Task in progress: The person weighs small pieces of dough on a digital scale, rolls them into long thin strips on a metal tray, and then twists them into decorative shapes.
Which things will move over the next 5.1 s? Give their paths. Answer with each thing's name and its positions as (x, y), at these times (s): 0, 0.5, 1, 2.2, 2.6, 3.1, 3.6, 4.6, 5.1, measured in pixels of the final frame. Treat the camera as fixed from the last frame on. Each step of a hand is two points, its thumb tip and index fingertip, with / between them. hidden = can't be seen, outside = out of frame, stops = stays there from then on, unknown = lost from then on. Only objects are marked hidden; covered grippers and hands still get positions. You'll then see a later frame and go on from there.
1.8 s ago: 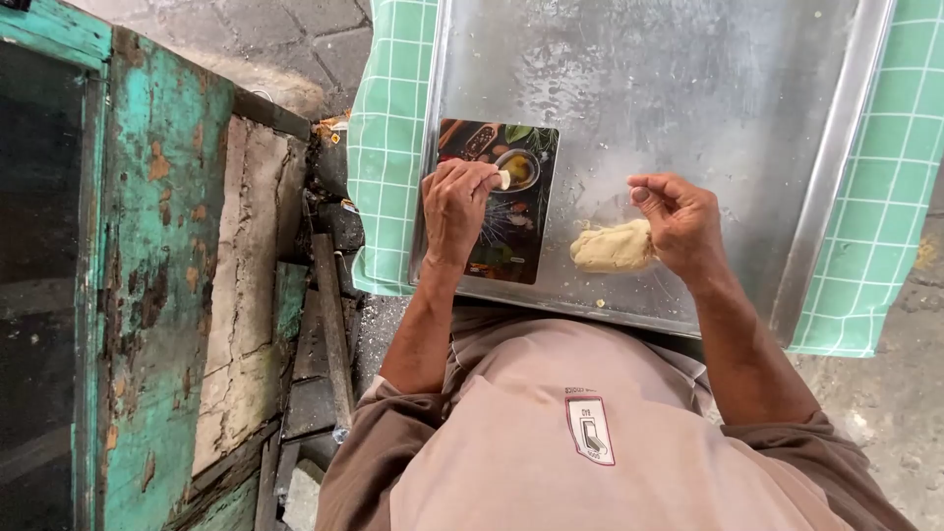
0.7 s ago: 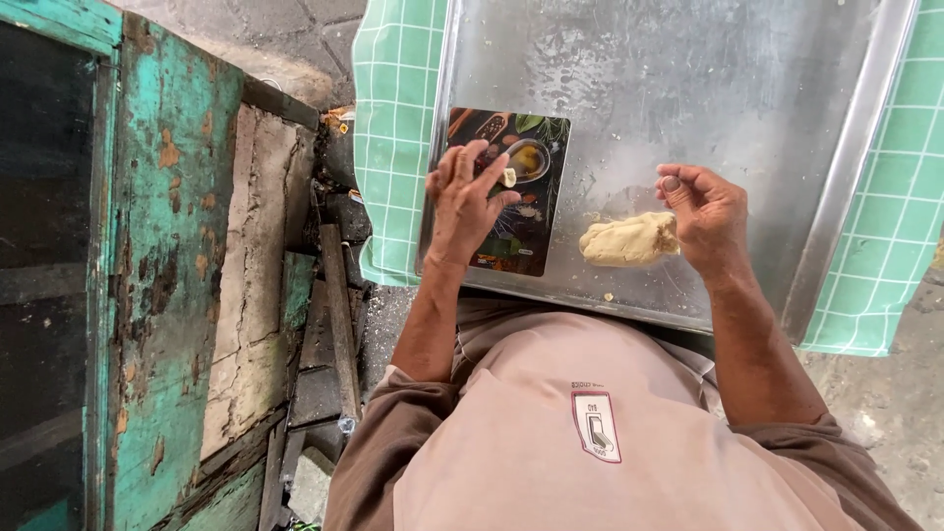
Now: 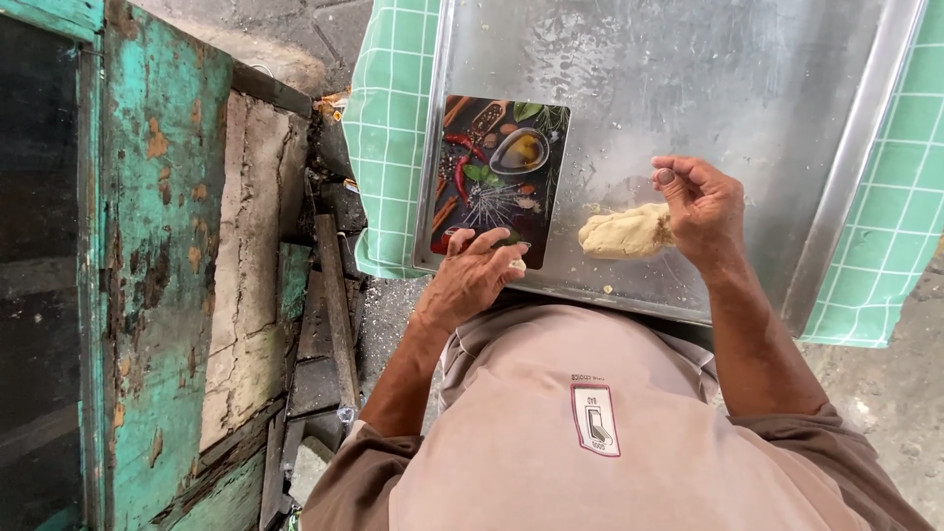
small dough piece: (518, 264) (560, 216) (594, 200) (622, 182) (621, 195) (630, 179) (650, 195) (673, 191) (656, 201)
left hand: (526, 276)/(520, 256) (564, 229)/(554, 217) (590, 199)/(596, 186) (619, 184)/(611, 172) (606, 181)/(622, 192) (621, 180)/(616, 167) (635, 196)/(645, 207) (656, 193)/(662, 194) (666, 203)/(663, 189)
right hand: (659, 168)/(655, 162) (576, 229)/(571, 208) (596, 225)/(602, 193) (620, 190)/(624, 172) (610, 203)/(614, 190) (631, 189)/(628, 183) (643, 206)/(667, 189) (667, 198)/(686, 188) (677, 197)/(670, 198)

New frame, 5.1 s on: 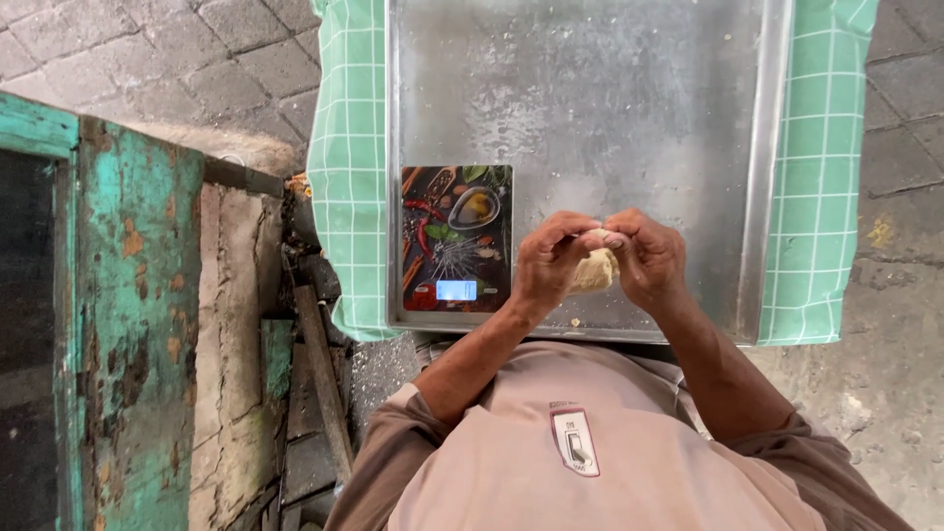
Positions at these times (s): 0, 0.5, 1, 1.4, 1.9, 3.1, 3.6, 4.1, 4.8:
small dough piece: (597, 236) (610, 231) hidden hidden hidden (669, 190) hidden hidden hidden
left hand: (599, 237)/(596, 226) (603, 230)/(612, 212) (406, 158)/(367, 140) (417, 167)/(388, 160) (413, 168)/(383, 156) (395, 173)/(377, 154) (397, 173)/(379, 153) (396, 171)/(378, 154) (404, 166)/(382, 154)
right hand: (609, 231)/(604, 232) (613, 235)/(617, 222) (660, 218)/(648, 191) (616, 100)/(631, 41) (638, 234)/(653, 177) (728, 155)/(760, 116) (637, 179)/(652, 138) (615, 101)/(641, 41) unknown

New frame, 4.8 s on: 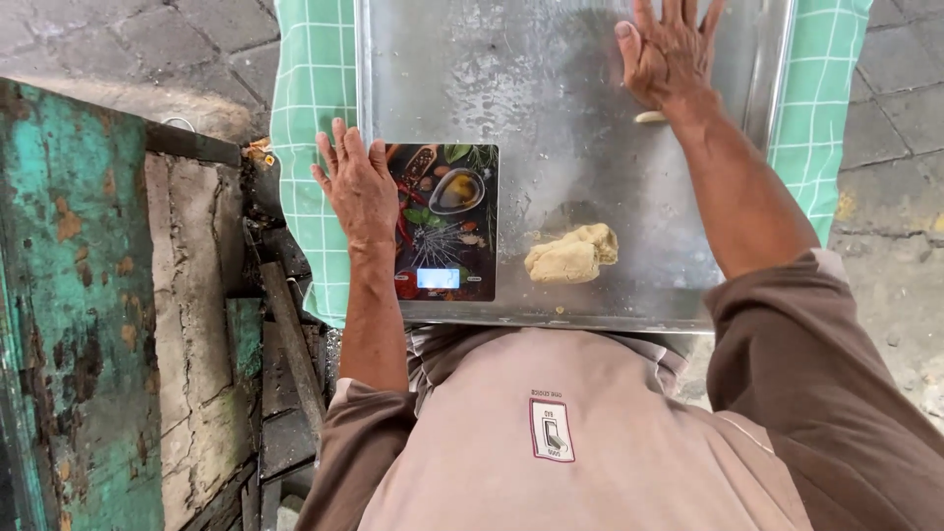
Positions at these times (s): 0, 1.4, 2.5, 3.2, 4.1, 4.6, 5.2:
small dough piece: hidden hidden (665, 146) (666, 157) (670, 136) (668, 167) (665, 155)
left hand: (380, 142)/(353, 127) (400, 144)/(355, 129) stops

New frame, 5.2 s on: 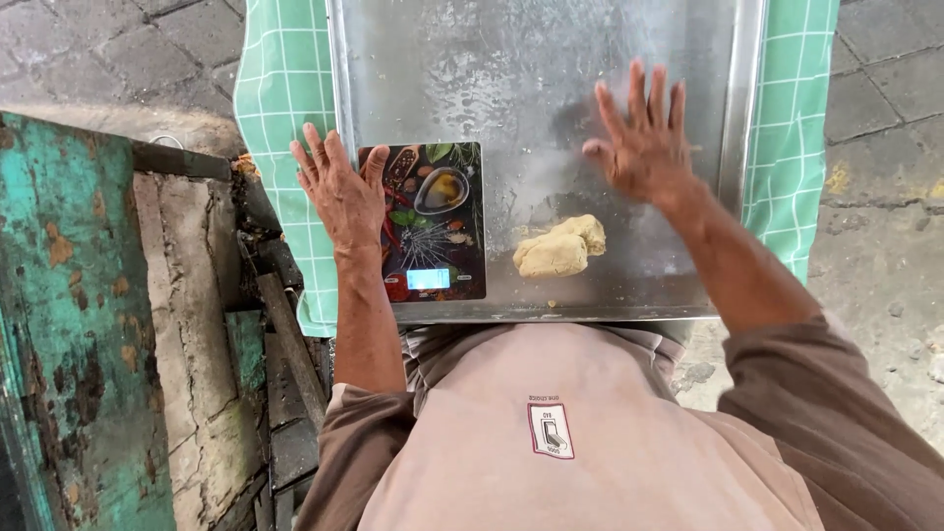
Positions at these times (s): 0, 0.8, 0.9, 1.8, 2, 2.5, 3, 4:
small dough piece: (649, 140) (644, 124) (627, 140) (635, 173) (635, 174) (614, 148) (610, 97) (604, 82)
right hand: (585, 140)/(601, 72) (637, 126)/(635, 122) (621, 141)/(621, 136) (622, 104)/(644, 44) (679, 106)/(671, 79) (616, 127)/(607, 105) (572, 37)/outside (535, 30)/outside

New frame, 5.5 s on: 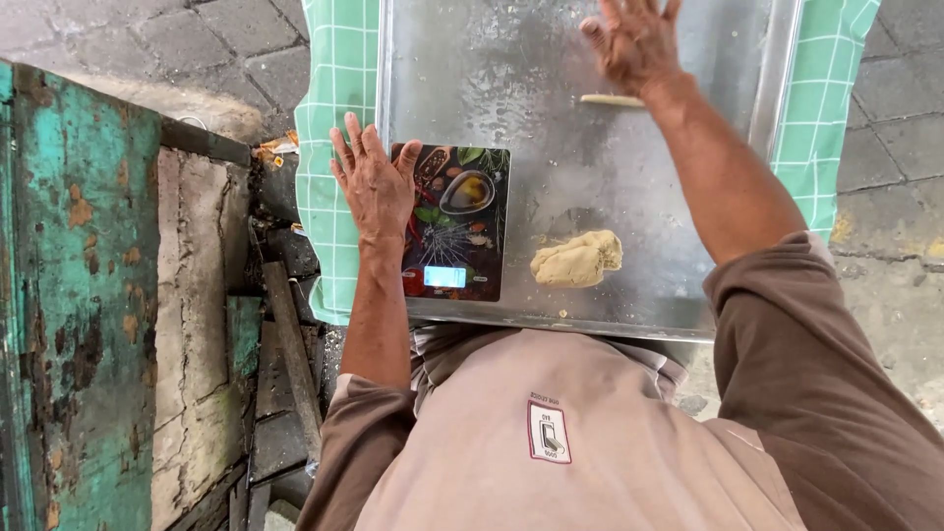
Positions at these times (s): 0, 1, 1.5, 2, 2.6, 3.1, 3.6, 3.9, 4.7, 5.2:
small dough piece: hidden (626, 97) (632, 109) (646, 107) (637, 144) (639, 106) (632, 150) (629, 102) (632, 121) (634, 133)
left hand: (418, 150)/(371, 126) (415, 148)/(369, 125) (414, 147)/(368, 124) (533, 149)/(512, 128) (553, 135)/(565, 110) (396, 138)/(345, 103) (404, 142)/(363, 102) stops

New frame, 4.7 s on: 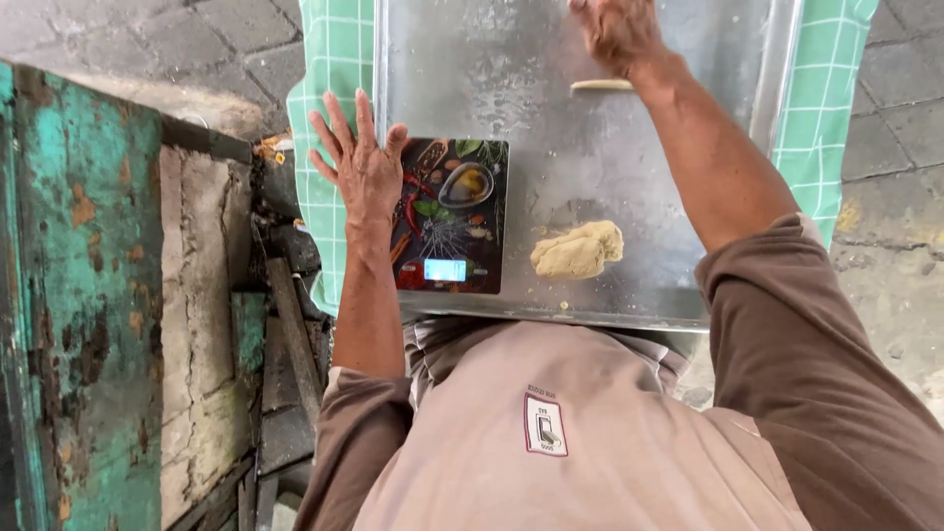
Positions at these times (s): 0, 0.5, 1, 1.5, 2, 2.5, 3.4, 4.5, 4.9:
small dough piece: (632, 111) (634, 123) (634, 113) (634, 103) (637, 93) (621, 92) (613, 122) (593, 164) (593, 167)
left hand: (404, 134)/(362, 94) (407, 135)/(364, 94) (407, 134)/(365, 93) (407, 136)/(364, 94) (478, 120)/(460, 96) (592, 98)/(585, 102) (592, 135)/(592, 116) (571, 166)/(571, 152) (567, 163)/(568, 152)

